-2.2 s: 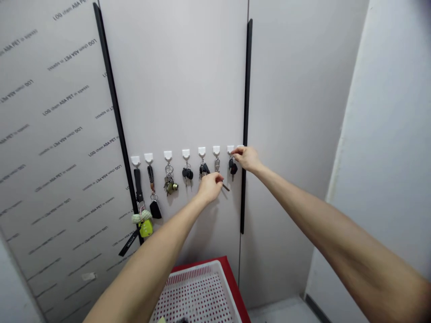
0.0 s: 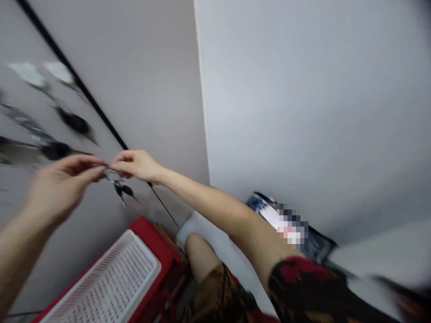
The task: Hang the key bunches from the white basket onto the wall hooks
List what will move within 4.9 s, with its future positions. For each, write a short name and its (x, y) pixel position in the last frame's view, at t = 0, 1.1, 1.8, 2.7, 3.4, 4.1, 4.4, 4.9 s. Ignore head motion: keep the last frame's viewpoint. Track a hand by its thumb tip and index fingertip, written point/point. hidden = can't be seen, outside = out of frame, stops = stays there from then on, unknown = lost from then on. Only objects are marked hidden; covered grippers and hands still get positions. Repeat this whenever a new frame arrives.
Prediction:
metal key bunch with brass bell: outside outside outside outside (100, 262) (124, 258) stops
black and silver keys on ring: (121, 187) (96, 118) stops
left hand: (108, 168)/(106, 164) (47, 213)/(47, 200) unknown
right hand: (112, 169)/(115, 170) (90, 155)/(87, 149) unknown

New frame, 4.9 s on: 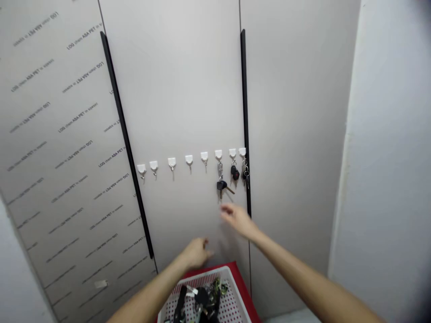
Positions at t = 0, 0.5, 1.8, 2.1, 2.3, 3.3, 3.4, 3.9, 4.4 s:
black keys on silver carabiner: (221, 183) (230, 172) (211, 308) hidden hidden hidden hidden hidden hidden
black and silver keys on ring: (245, 173) hidden (243, 175) (251, 159) (237, 187) hidden hidden hidden hidden
left hand: (212, 253)/(211, 244) (227, 169)/(228, 170) (206, 293)/(209, 294) outside/(203, 322) outside/(201, 322) (165, 203)/(173, 227) (165, 210)/(172, 235) (181, 255)/(180, 273) (183, 313)/(182, 301)
right hand: (224, 217)/(220, 213) (239, 165)/(237, 168) (242, 172)/(243, 174) (247, 150)/(247, 157) (228, 185)/(232, 191) (194, 199)/(193, 223) (193, 205)/(192, 229) (188, 252)/(197, 269) (188, 303)/(191, 311)

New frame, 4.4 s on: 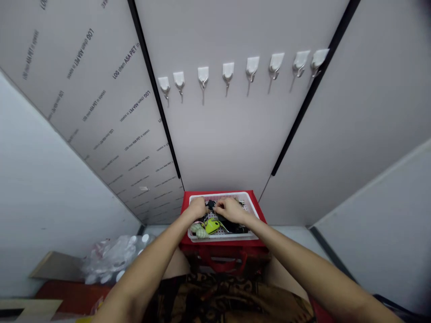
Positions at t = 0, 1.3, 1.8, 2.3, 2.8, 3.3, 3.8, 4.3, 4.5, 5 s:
black lanyard keychain with green charms: (204, 228) (204, 225) (203, 218) (184, 164) (176, 147) stops
left hand: (210, 212)/(208, 206) (209, 212)/(210, 206) (208, 189)/(205, 180) (167, 117)/(162, 110) (161, 102)/(161, 101) (191, 168)/(192, 165) (210, 211)/(213, 204) (202, 204)/(204, 200) (205, 212)/(210, 204) (224, 216)/(218, 209)
right hand: (215, 208)/(217, 212) (225, 189)/(226, 187) (209, 185)/(206, 186) (165, 100)/(171, 108) (161, 92)/(166, 94) (205, 168)/(206, 169) (230, 208)/(226, 209) (223, 223)/(215, 213) (229, 212)/(222, 206) (238, 206)/(233, 200)

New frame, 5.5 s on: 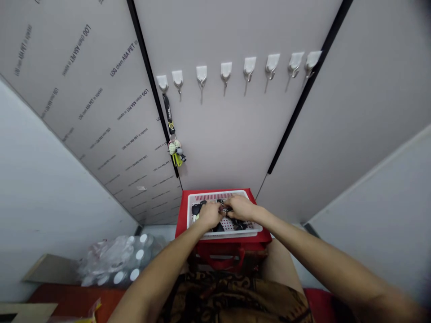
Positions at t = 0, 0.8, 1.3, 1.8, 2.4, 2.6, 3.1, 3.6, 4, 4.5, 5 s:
black car key fob with leather strap: (221, 214) (206, 191) (188, 132) stops
metal key bunch with brass bell: (232, 202) (232, 202) (232, 202) (232, 202) (230, 206) (228, 203) (213, 203) (202, 187) (205, 189) (204, 117) (204, 115)
left hand: (222, 215)/(220, 211) (203, 171)/(206, 176) (180, 105)/(186, 114) unknown
right hand: (230, 212)/(225, 209) (202, 159)/(201, 166) (177, 94)/(178, 106) (200, 148)/(198, 148) (234, 217)/(233, 215) (237, 211)/(240, 215) (220, 204)/(215, 203) (207, 190)/(206, 189) (204, 176)/(206, 180) (202, 89)/(203, 93) (209, 96)/(207, 96)

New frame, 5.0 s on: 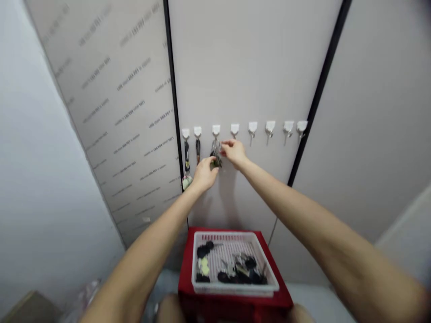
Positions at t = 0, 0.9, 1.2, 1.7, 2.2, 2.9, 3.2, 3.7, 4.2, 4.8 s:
key bunch with oval black heads: hidden (226, 262) (226, 246) (231, 176) (235, 147) (233, 150) stops
small bunch of black-headed keys: (205, 249) (205, 249) (205, 249) (205, 249) (205, 249) (212, 245) (212, 249) (216, 235) (247, 160) (251, 147)
left hand: (217, 170)/(218, 159) (221, 254)/(224, 256) (225, 239)/(225, 239) (229, 172)/(230, 166) (239, 161)/(238, 150) (206, 255)/(210, 246) (208, 255)/(213, 244) (217, 227)/(216, 218) (248, 169)/(248, 158) (254, 160)/(252, 147)
right hand: (222, 145)/(220, 145) (241, 263)/(235, 259) (231, 250)/(227, 246) (236, 169)/(235, 171) (239, 140)/(237, 144) (219, 248)/(212, 242) (217, 250)/(211, 248) (220, 229)/(220, 231) (255, 152)/(256, 154) (258, 138)/(257, 139)

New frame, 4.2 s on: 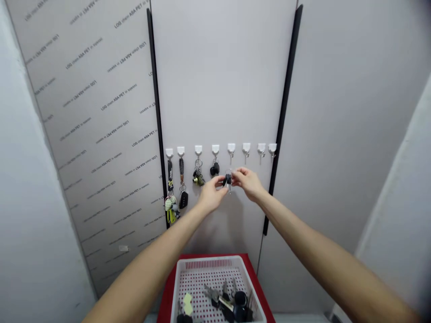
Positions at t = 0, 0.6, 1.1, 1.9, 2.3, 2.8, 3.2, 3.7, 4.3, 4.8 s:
small bunch of black-headed keys: (227, 179) (231, 167) stops
black keys on silver carabiner: (237, 307) (237, 307) (237, 307) (237, 307) (237, 307) (237, 307) (237, 307) (234, 298) (233, 296) (236, 299)
black and silver keys on ring: hidden hidden hidden (214, 267) (231, 222) (249, 161) (246, 165) stops
left hand: (227, 190)/(227, 179) (233, 180)/(231, 167) (225, 295)/(227, 284) (213, 261)/(213, 259) (226, 222)/(226, 213) (247, 175)/(247, 163) (248, 190)/(246, 177) (226, 297)/(230, 283) (227, 302)/(228, 301) (226, 296)/(231, 296)
right hand: (232, 173)/(233, 175) (235, 159)/(235, 160) (230, 296)/(225, 284) (217, 264)/(212, 264) (229, 212)/(231, 216) (252, 155)/(251, 157) (253, 160)/(250, 160) (239, 298)/(233, 290) (238, 315)/(235, 307) (239, 305)/(235, 298)

